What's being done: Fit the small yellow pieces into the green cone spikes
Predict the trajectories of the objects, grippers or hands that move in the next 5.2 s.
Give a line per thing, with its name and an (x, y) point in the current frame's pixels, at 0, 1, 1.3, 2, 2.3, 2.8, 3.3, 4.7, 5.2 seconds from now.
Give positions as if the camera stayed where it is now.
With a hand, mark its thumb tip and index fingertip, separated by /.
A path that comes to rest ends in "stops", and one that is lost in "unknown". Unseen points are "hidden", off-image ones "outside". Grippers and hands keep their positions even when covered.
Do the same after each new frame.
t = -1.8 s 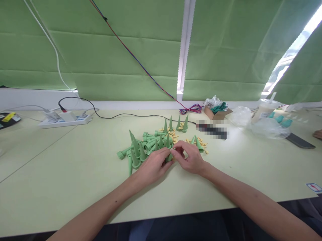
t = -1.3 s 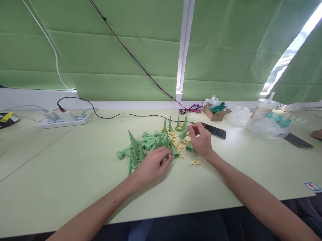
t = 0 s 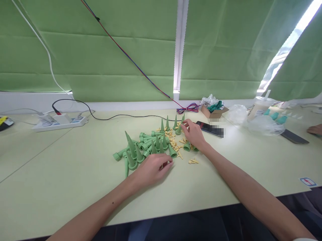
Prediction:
green cone spike: hidden (168, 140) (169, 140) (169, 139) (170, 136) (162, 140) (160, 146) (167, 153) (167, 154)
left hand: (171, 163)/(172, 168) (172, 164)/(171, 171) (174, 165)/(172, 171) (173, 166)/(171, 172) (171, 161)/(171, 167) (161, 145)/(162, 147) (163, 147)/(163, 147) (171, 158)/(171, 153) (169, 159)/(170, 156)
right hand: (182, 125)/(182, 125) (170, 143)/(163, 139) (170, 143)/(165, 139) (172, 140)/(168, 137) (176, 137)/(172, 133) (173, 145)/(170, 139) (165, 153)/(164, 145) (180, 139)/(174, 140) (178, 139)/(175, 141)

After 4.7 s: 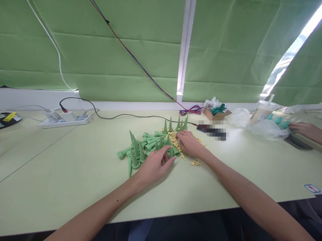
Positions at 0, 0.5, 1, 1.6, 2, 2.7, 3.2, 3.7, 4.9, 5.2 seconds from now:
small yellow piece: hidden hidden hidden (179, 132) (173, 141) (171, 144) (172, 146) (171, 147) hidden hidden
left hand: (174, 158)/(174, 153) (173, 159)/(173, 156) (173, 162)/(174, 164) (170, 154)/(169, 158) (166, 148)/(166, 146) (167, 150)/(168, 152) (167, 150)/(170, 151) (165, 149)/(169, 150) (171, 158)/(165, 164) (171, 159)/(165, 164)
right hand: (182, 140)/(177, 141) (181, 140)/(178, 142) (182, 141)/(179, 141) (182, 134)/(178, 134) (177, 143)/(172, 142) (176, 144)/(172, 145) (175, 146)/(172, 146) (174, 148)/(173, 150) (178, 141)/(178, 144) (178, 141)/(177, 144)

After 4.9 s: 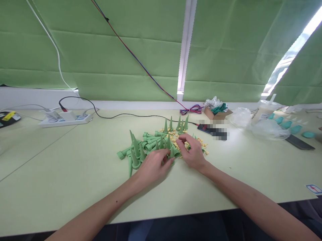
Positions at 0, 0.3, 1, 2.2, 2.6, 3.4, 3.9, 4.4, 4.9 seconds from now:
green cone spike: (172, 153) (171, 153) (165, 144) (166, 146) (169, 148) (172, 145) (172, 151) (173, 153) (172, 150)
left hand: (172, 158)/(166, 164) (171, 159)/(166, 164) (168, 146)/(162, 152) (169, 149)/(161, 155) (170, 150)/(168, 148) (167, 146)/(166, 157) (170, 146)/(168, 159) (175, 152)/(167, 157) (173, 155)/(165, 157)
right hand: (179, 140)/(178, 144) (179, 140)/(178, 144) (177, 144)/(177, 147) (175, 147)/(176, 151) (175, 147)/(176, 150) (181, 142)/(180, 145) (180, 144)/(178, 148) stops

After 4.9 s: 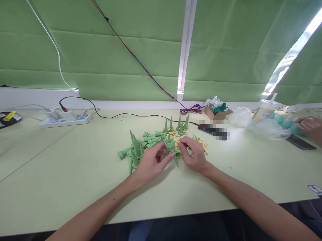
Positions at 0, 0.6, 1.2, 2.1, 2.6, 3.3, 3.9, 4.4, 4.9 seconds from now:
left hand: (174, 155)/(165, 157) (169, 153)/(172, 150) (170, 154)/(170, 144) (170, 147)/(167, 161) (174, 154)/(171, 154) (170, 154)/(174, 147) (168, 146)/(168, 160) (171, 146)/(169, 163) (175, 153)/(166, 158)

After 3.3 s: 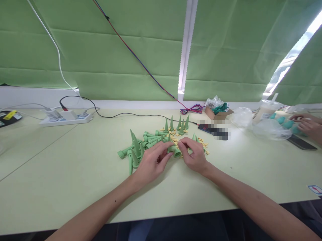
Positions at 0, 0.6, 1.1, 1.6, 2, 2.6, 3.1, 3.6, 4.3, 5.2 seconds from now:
left hand: (170, 153)/(174, 146) (168, 145)/(169, 160) (171, 146)/(170, 163) (175, 152)/(167, 158) (173, 152)/(167, 157) (172, 151)/(167, 150) (172, 147)/(171, 156) (167, 139)/(169, 163) (170, 146)/(167, 160) (173, 153)/(170, 149)

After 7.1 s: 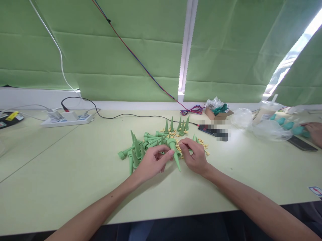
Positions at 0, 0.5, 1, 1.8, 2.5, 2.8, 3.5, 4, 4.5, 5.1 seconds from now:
green cone spike: (175, 153) (175, 151) (173, 147) (174, 151) (173, 154) (173, 153) (172, 149) (171, 147) (171, 149) (176, 155)
left hand: (174, 151)/(171, 160) (176, 156)/(169, 156) (173, 153)/(164, 159) (167, 153)/(174, 148) (164, 153)/(174, 148) (164, 152)/(173, 147) (167, 151)/(170, 144) (169, 153)/(167, 142) (170, 157)/(176, 143) (175, 166)/(183, 161)

